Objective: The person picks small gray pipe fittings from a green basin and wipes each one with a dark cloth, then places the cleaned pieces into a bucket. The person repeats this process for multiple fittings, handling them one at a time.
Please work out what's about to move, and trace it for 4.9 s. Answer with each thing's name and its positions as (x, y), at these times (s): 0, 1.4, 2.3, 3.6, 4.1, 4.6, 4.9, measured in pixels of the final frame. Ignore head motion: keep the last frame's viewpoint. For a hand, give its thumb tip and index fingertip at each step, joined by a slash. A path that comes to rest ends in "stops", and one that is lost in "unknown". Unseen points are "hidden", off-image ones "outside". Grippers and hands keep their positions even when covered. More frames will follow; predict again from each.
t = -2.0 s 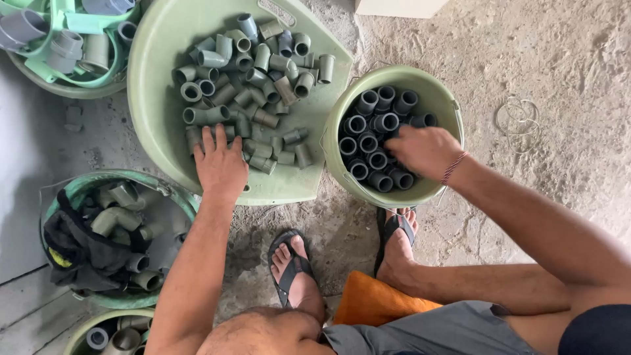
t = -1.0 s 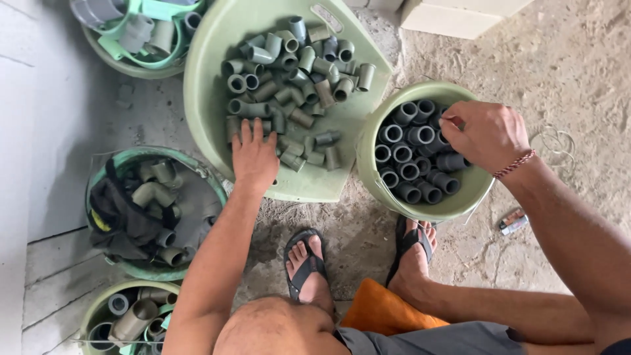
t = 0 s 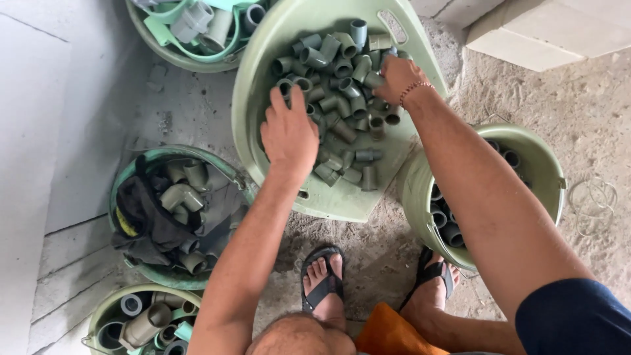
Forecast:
dark gray pipe fitting: hidden (380, 71) (476, 204) hidden hidden hidden hidden
left hand: (306, 119)/(295, 90) (318, 169)/(309, 144) (322, 181)/(313, 158) (306, 135)/(304, 135) (299, 121)/(300, 123) (300, 129)/(292, 128) (285, 119)/(284, 117)
right hand: (375, 92)/(384, 75) (387, 87)/(402, 65) (480, 225)/(489, 209) (311, 76)/(314, 41) (323, 55)/(325, 58) (331, 72)/(335, 71) (328, 81)/(325, 56)

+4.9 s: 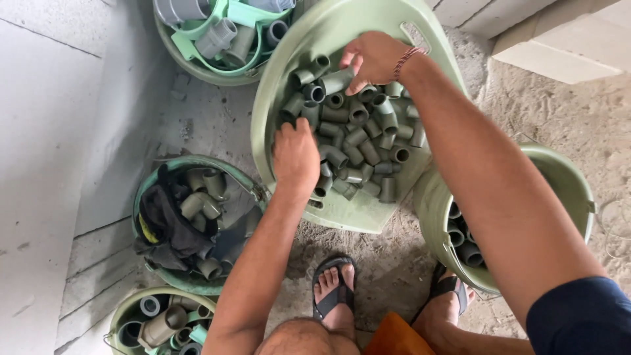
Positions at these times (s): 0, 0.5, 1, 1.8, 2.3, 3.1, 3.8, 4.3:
green bucket of dark pipe fittings: (513, 217) (513, 217) (513, 217) (513, 217) (513, 217) (513, 217) (509, 221) (625, 149)
stack of green buckets: (427, 207) (427, 207) (427, 207) (427, 207) hidden hidden (489, 217) (609, 152)
gray pipe coupling: (337, 81) (364, 78) (367, 96) (401, 85) (382, 144) hidden hidden hidden
left hand: (304, 132)/(303, 129) (291, 119)/(298, 103) (297, 145)/(303, 142) (314, 125)/(292, 124) (410, 168)/(379, 97) (466, 242)/(442, 283) (484, 233)/(444, 202) (602, 150)/(569, 125)
right hand: (348, 95)/(346, 69) (367, 88)/(380, 70) (366, 99)/(376, 79) (404, 85)/(421, 83) (387, 147)/(399, 143) outside (570, 233)/(580, 208) outside

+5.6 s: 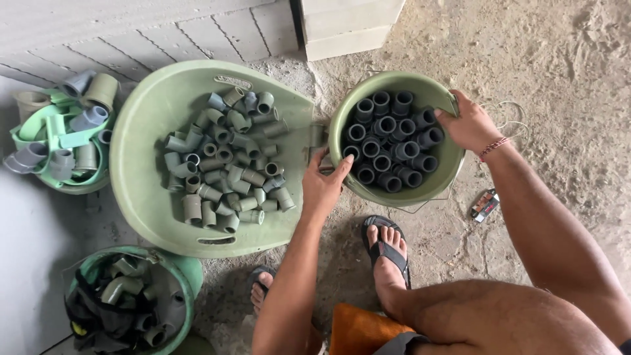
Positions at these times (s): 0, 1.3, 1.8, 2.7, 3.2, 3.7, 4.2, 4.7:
green bucket of dark pipe fittings: (396, 139) (401, 137) (404, 136) (479, 73) (608, 119) (535, 154) (525, 148) (525, 148)
stack of green buckets: (394, 144) (407, 145) stops
gray pipe coupling: hidden (333, 163) (332, 162) (375, 137) (442, 151) (494, 161) (537, 169) (503, 164)
left hand: (352, 156)/(327, 150) (349, 159)/(338, 163) (351, 158)/(340, 165) (395, 87)/(382, 78) (557, 120)/(542, 115) (538, 179)/(510, 134) (537, 183)/(540, 123) (492, 179)/(497, 125)
right hand: (429, 121)/(439, 101) (482, 95)/(474, 88) (459, 111)/(465, 123) (573, 55)/(597, 39) outside (575, 163)/(591, 152) (608, 143)/(614, 134) (497, 174)/(506, 143)

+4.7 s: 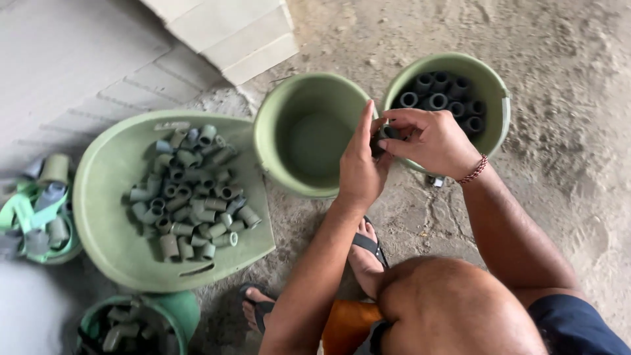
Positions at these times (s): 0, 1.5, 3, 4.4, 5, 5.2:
gray pipe coupling: (386, 134) (295, 125) stops
gray pipe coupling: hidden hidden (146, 265) (97, 343) (83, 325) (110, 322)
gray pipe coupling: hidden hidden (139, 312) outside (119, 348) (146, 341)
left hand: (392, 150)/(367, 101) (260, 148)/(259, 147) (137, 278)/(143, 274) (100, 345)/(105, 333) (87, 338)/(86, 333) (122, 323)/(119, 321)
right hand: (385, 145)/(385, 114) (298, 131)/(300, 115) (164, 275)/(131, 243) (100, 343)/(86, 344) (95, 326)/(27, 333) (109, 336)/(83, 323)

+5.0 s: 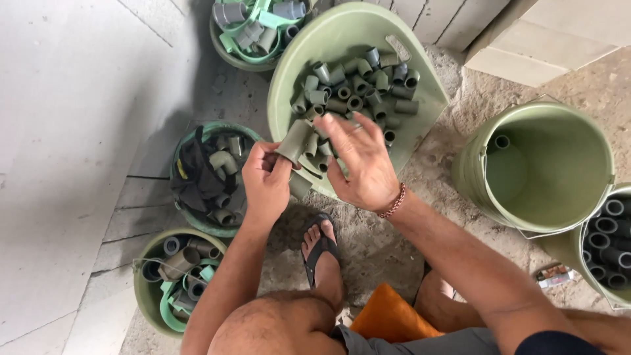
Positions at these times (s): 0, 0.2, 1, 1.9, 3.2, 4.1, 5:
dark cloth: (195, 177) (195, 177) (202, 164) (167, 156) (188, 168) (173, 160) (191, 158)
gray pipe coupling: (294, 141) (311, 159) (165, 184) (163, 187) (156, 187) (176, 191) (172, 182)
gray pipe coupling: (299, 184) (307, 198) (188, 217) (180, 216) (174, 221) (185, 219) (183, 212)
left hand: (287, 154)/(289, 149) (303, 166)/(304, 163) (162, 189)/(160, 165) (143, 184)/(169, 182) (136, 185)/(166, 175) (149, 179)/(187, 189) (149, 184)/(176, 184)
right hand: (331, 156)/(327, 115) (313, 170)/(309, 142) (215, 190)/(228, 183) (160, 176)/(167, 164) (183, 151)/(189, 142) (173, 172)/(162, 157) (196, 153)/(184, 140)

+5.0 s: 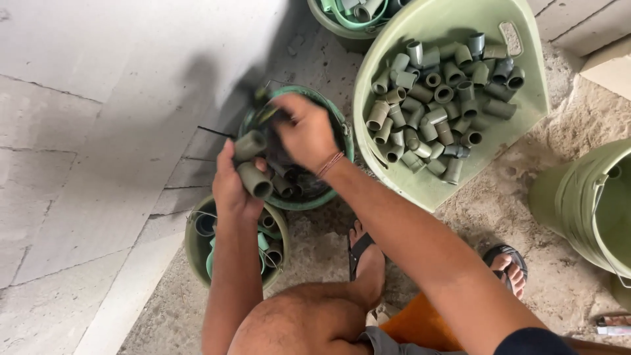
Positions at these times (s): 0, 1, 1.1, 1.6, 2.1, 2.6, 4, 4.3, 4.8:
dark cloth: (271, 123) (255, 145) (272, 151) (257, 150) (251, 147) (288, 165) stops
gray pipe coupling: (248, 146) (230, 132) (222, 136) (211, 137) (187, 136) (345, 56) outside outside (597, 172)
gray pipe coupling: (254, 179) (244, 158) (243, 156) (233, 147) (206, 159) (458, 150) hidden hidden (625, 168)
left hand: (227, 144)/(251, 149) (219, 142)/(233, 148) (208, 145)/(225, 140) (199, 141)/(214, 136) (158, 141)/(180, 142) (302, 37)/(299, 65) outside outside (447, 137)/(453, 122)
right hand: (278, 119)/(270, 102) (258, 138)/(256, 130) (264, 124)/(262, 124) (256, 149)/(252, 131) (266, 148)/(264, 129) (442, 181)/(489, 75) outside outside (601, 179)/(599, 183)

